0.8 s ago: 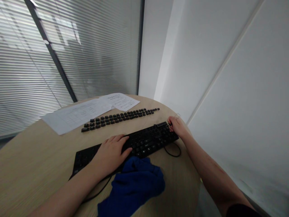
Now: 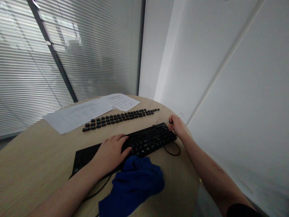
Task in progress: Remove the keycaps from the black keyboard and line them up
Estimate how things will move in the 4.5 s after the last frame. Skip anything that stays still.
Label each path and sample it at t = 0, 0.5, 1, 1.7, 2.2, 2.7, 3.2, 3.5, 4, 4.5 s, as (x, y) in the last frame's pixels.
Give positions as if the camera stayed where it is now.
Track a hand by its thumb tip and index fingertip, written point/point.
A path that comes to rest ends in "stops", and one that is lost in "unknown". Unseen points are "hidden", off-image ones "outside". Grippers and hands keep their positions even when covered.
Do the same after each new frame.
keycap puller with black handle: (172, 122) (155, 141) (148, 153) (147, 152) (146, 151) (165, 118) hidden hidden hidden hidden
small black keycap: (165, 125) (143, 134) (134, 142) (130, 141) (139, 145) (160, 116) (156, 113) stops
left hand: (130, 146)/(128, 138) (135, 143)/(135, 139) (135, 145)/(132, 147) (132, 142)/(130, 144) (138, 148)/(137, 150) (134, 147)/(133, 137) (133, 151)/(132, 140) stops
right hand: (172, 115)/(171, 122) (152, 144)/(152, 147) (146, 155)/(147, 159) (149, 140)/(144, 137) (142, 152)/(141, 146) (161, 119)/(160, 117) (157, 114)/(157, 113) (158, 114)/(156, 112) (156, 114)/(154, 113) (165, 105)/(162, 103)

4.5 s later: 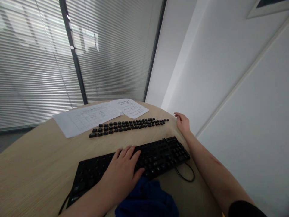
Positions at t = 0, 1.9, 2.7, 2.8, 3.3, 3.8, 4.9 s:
right hand: (178, 116)/(174, 114) (186, 132)/(182, 137) (182, 134)/(180, 139) (182, 134)/(180, 139) (186, 135)/(182, 138) stops

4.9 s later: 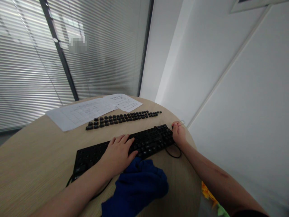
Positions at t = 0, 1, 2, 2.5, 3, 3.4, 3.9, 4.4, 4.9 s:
keycap puller with black handle: (174, 126) (177, 126) (150, 150) (146, 148) (149, 144) (147, 146) (145, 148) hidden hidden
small black keycap: (171, 129) (170, 128) (137, 139) (133, 137) (131, 138) (136, 140) (139, 144) (163, 114) (160, 114)
left hand: (136, 150)/(134, 139) (136, 150)/(133, 140) (138, 143)/(137, 141) (136, 141)/(132, 143) (133, 141)/(129, 143) (138, 143)/(134, 144) (141, 146)/(140, 147) (132, 147)/(131, 136) (132, 149)/(132, 139)
right hand: (175, 124)/(172, 126) (178, 123)/(174, 124) (150, 152)/(144, 155) (145, 152)/(141, 152) (148, 144)/(144, 146) (151, 136)/(145, 135) (144, 146)/(141, 144) (163, 115)/(162, 114) (161, 116)/(160, 115)

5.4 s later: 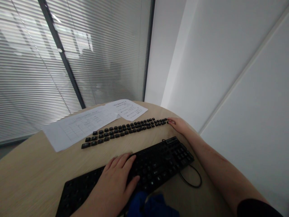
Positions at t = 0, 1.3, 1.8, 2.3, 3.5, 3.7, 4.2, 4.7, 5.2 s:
keycap puller with black handle: hidden (181, 119) (193, 135) hidden (191, 137) (189, 138) (187, 139) (186, 138) (186, 136)
right hand: (169, 122)/(167, 120) (187, 110)/(178, 112) (196, 130)/(192, 133) unknown

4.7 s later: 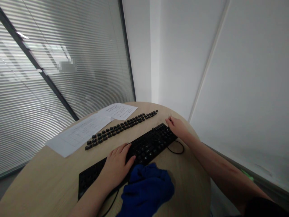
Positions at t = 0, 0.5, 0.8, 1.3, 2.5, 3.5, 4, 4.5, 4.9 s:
keycap puller with black handle: (169, 122) (169, 121) (171, 121) (171, 128) (159, 150) (153, 156) hidden hidden hidden
long black keycap: hidden (167, 127) (167, 127) (161, 126) (132, 150) (144, 153) (161, 113) stops
left hand: (133, 155)/(131, 145) (133, 156)/(131, 145) (133, 155)/(131, 145) (134, 156)/(132, 144) (134, 151)/(133, 153) (142, 159)/(141, 159) (134, 155)/(136, 148) stops
right hand: (165, 121)/(168, 126) (166, 122)/(168, 125) (168, 121)/(169, 124) (166, 128)/(166, 128) (152, 153)/(154, 152) (152, 157)/(151, 158) (162, 113)/(161, 113) (160, 114)/(160, 114) (160, 115)/(159, 114)

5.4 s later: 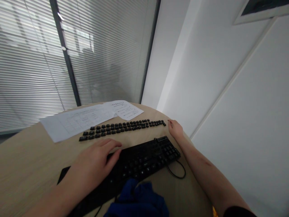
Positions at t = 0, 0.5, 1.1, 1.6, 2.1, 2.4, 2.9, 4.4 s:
keycap puller with black handle: hidden hidden hidden hidden hidden (178, 133) (182, 133) (74, 181)
left hand: (120, 151)/(121, 149) (92, 148)/(82, 155) (97, 145)/(87, 153) (98, 151)/(84, 161) (93, 147)/(83, 157) (92, 141)/(86, 152) (92, 149)/(79, 159) (70, 185)/(71, 181)
right hand: (170, 123)/(168, 121) (171, 124)/(170, 123) (170, 131)/(170, 133) (171, 133)/(170, 134) (176, 133)/(173, 131) (176, 132)/(173, 130) (188, 125)/(176, 125) (68, 181)/(72, 188)

